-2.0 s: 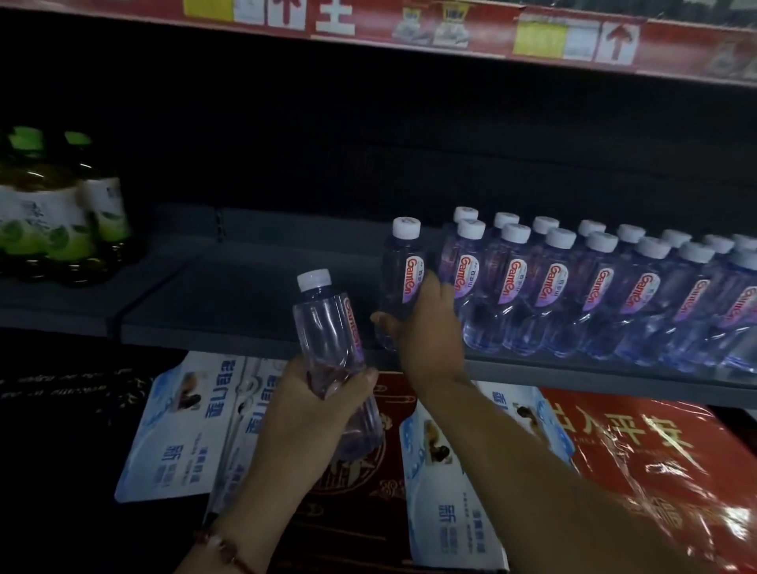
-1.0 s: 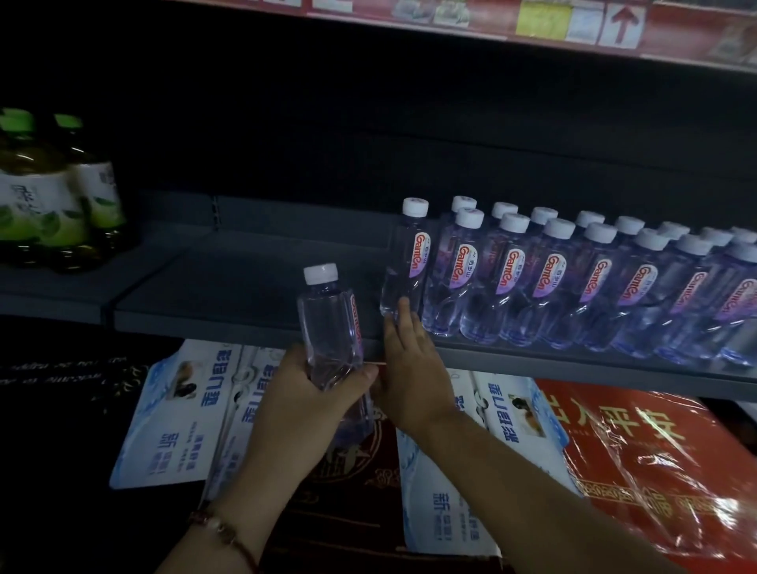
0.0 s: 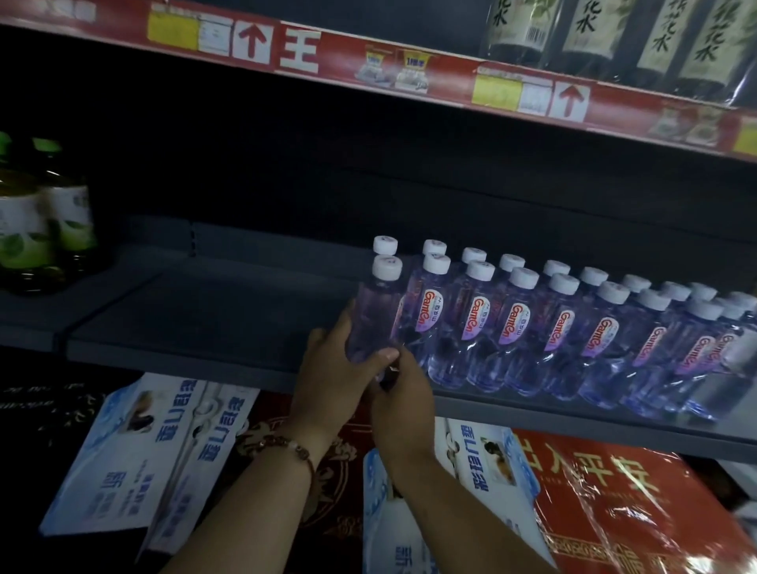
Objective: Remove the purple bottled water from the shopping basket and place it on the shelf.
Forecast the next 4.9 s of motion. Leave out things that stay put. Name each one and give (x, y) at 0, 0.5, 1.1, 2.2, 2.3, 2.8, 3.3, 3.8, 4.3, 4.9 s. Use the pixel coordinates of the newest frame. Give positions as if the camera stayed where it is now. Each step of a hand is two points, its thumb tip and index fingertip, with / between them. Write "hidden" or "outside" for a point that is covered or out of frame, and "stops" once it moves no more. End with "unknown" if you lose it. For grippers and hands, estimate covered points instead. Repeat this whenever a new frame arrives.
left hand: (397, 347)/(370, 301) (368, 341)/(362, 322) (479, 517)/(464, 434) outside outside outside outside outside outside outside
right hand: (371, 374)/(369, 361) (360, 388)/(364, 346) (537, 521)/(549, 446) outside outside outside outside outside outside outside

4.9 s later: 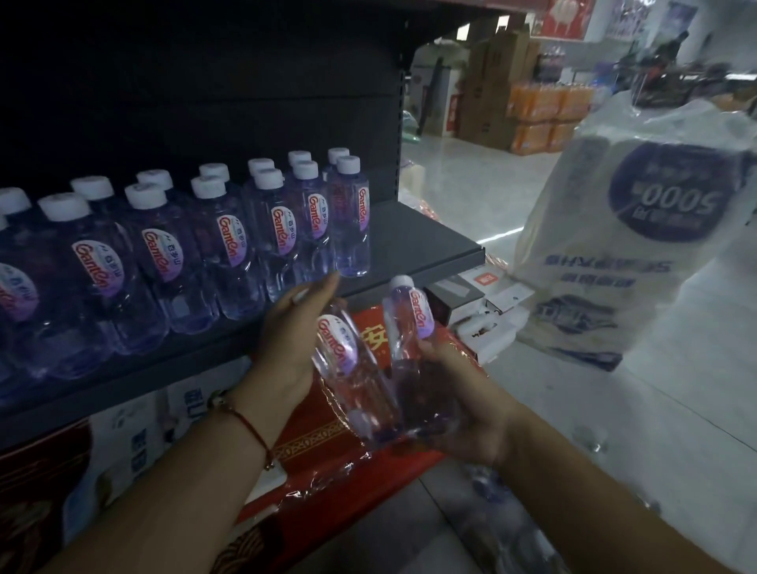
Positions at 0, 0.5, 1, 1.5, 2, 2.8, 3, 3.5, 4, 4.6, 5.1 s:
purple water bottle: (416, 355) (410, 313) (384, 187) (371, 190) (363, 170) stops
purple water bottle: (349, 373) (359, 342) (346, 285) (338, 288) (346, 289) (419, 244) (410, 222) (389, 216) stops
purple water bottle: (507, 474) (507, 474) (507, 474) (507, 474) (507, 474) (507, 474) (507, 474) (507, 474) (507, 474) (515, 479) (514, 450)
left hand: (338, 277)/(337, 290) (393, 338)/(349, 269) (380, 289)/(318, 208) (372, 295)/(316, 218) (381, 293)/(323, 222) (396, 301)/(369, 232) (394, 310)/(372, 244) (399, 335)/(386, 279) (495, 428)/(503, 379) (522, 466)/(527, 451) (527, 419)/(509, 415)
right hand: (399, 345)/(377, 377) (397, 326)/(380, 335) (386, 231)/(389, 221) (378, 254)/(378, 231) (380, 254)/(384, 224) (393, 297)/(406, 270) (380, 268)/(398, 242) (375, 259)/(393, 233) (530, 440)/(545, 398) (525, 502)/(541, 466) (499, 478)/(516, 457)

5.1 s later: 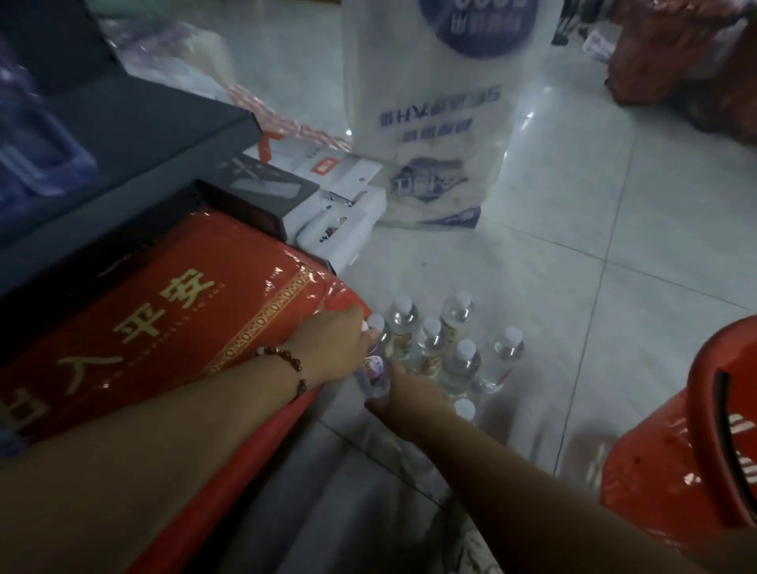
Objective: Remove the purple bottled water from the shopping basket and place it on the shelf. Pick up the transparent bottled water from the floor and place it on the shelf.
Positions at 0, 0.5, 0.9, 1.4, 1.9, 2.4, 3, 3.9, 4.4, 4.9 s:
purple water bottle: (373, 365) (178, 268) (8, 121) (13, 31) (48, 47) (26, 32) stops
clear bottle with cream floral label: (462, 414) hidden hidden hidden hidden hidden hidden (416, 429) (306, 477) hidden
clear bottle with cream floral label: (422, 449) (422, 449) (422, 449) (422, 449) (422, 449) (422, 449) (405, 442) (371, 426) outside hidden
left hand: (376, 326)/(359, 327) (115, 114)/(115, 161) outside outside (53, 278)/(23, 199) (306, 385)/(314, 333) (429, 439)/(433, 422) (394, 402)/(366, 385) outside unknown
right hand: (367, 399)/(385, 365) (212, 361)/(239, 292) (54, 253)/(99, 208) (79, 141)/(88, 111) (102, 165)/(117, 110) (350, 378)/(353, 308) (461, 450)/(466, 393) (421, 409)/(430, 390) (176, 298)/(273, 226) unknown

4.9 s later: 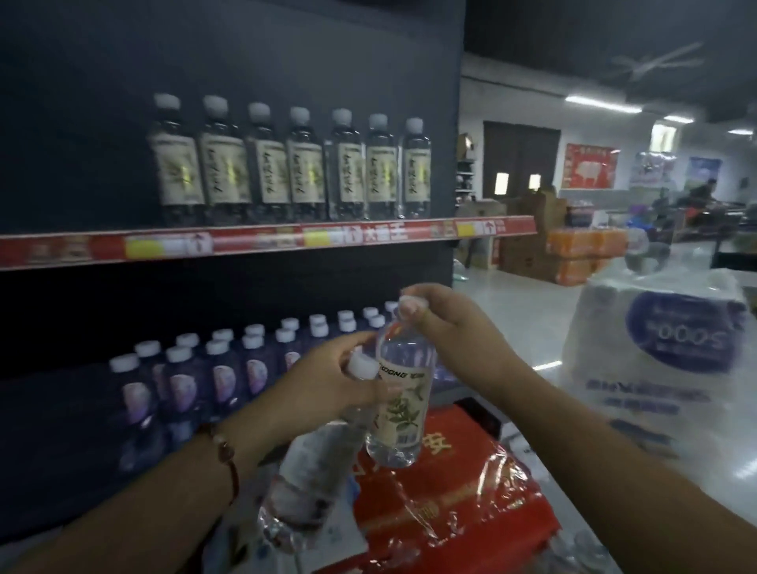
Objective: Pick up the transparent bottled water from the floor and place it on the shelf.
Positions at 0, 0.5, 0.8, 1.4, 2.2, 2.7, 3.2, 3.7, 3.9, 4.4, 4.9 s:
clear bottle with cream floral label: (402, 383) (271, 401) (270, 409) (312, 480) (288, 494) (254, 270) (222, 153) (156, 180) stops
clear bottle with cream floral label: (319, 456) (189, 495) (202, 519) (221, 483) (207, 506) (116, 268) (69, 139) (41, 168) (35, 168) (61, 170) (60, 170)
left hand: (402, 384)/(398, 339) (235, 403)/(235, 380) (207, 411)/(223, 401) (204, 389)/(208, 400) (235, 476)/(200, 451) (145, 247)/(92, 187) (84, 96)/(37, 72) (54, 131)/(10, 112) (46, 129)/(5, 113) (75, 138)/(3, 95) (45, 147)/(21, 132)
right hand: (404, 302)/(397, 303) (182, 372)/(165, 321) (187, 381)/(213, 369) (279, 424)/(260, 469) (259, 439)/(243, 474) (186, 221)/(196, 242) (160, 96)/(179, 109) (112, 131)/(125, 139) (115, 196)/(134, 163) (106, 193)/(157, 155) (115, 206)/(157, 158)

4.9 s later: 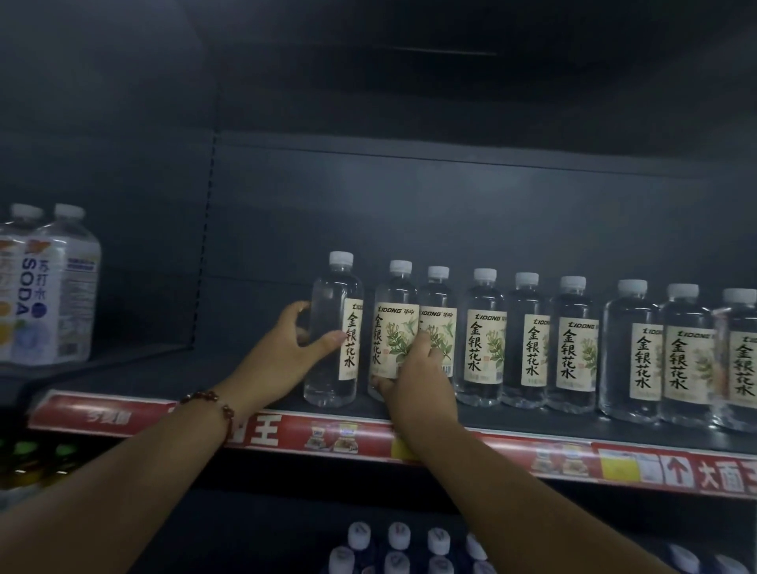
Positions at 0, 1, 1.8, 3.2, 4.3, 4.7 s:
left hand: (347, 329)/(325, 307) (356, 387)/(327, 339) outside unknown
right hand: (377, 378)/(421, 328) (405, 394)/(424, 363) outside unknown

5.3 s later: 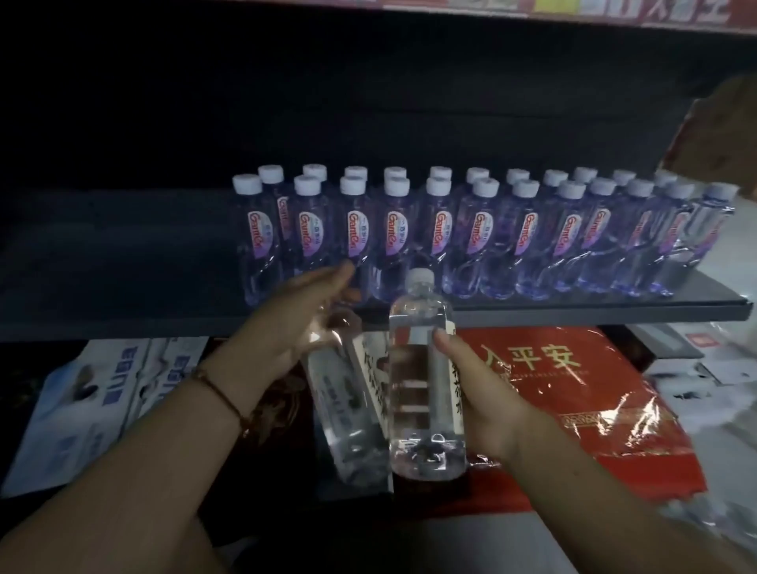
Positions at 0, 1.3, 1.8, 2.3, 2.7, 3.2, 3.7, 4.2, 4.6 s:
clear bottle with cream floral label: (347, 396) (356, 348) outside outside outside outside outside outside outside
clear bottle with cream floral label: (425, 379) (481, 376) outside outside outside outside outside outside outside
left hand: (353, 268)/(359, 274) (392, 338)/(356, 289) outside outside outside outside outside outside outside
right hand: (423, 332)/(389, 354) (442, 355)/(429, 352) outside outside outside outside outside outside outside

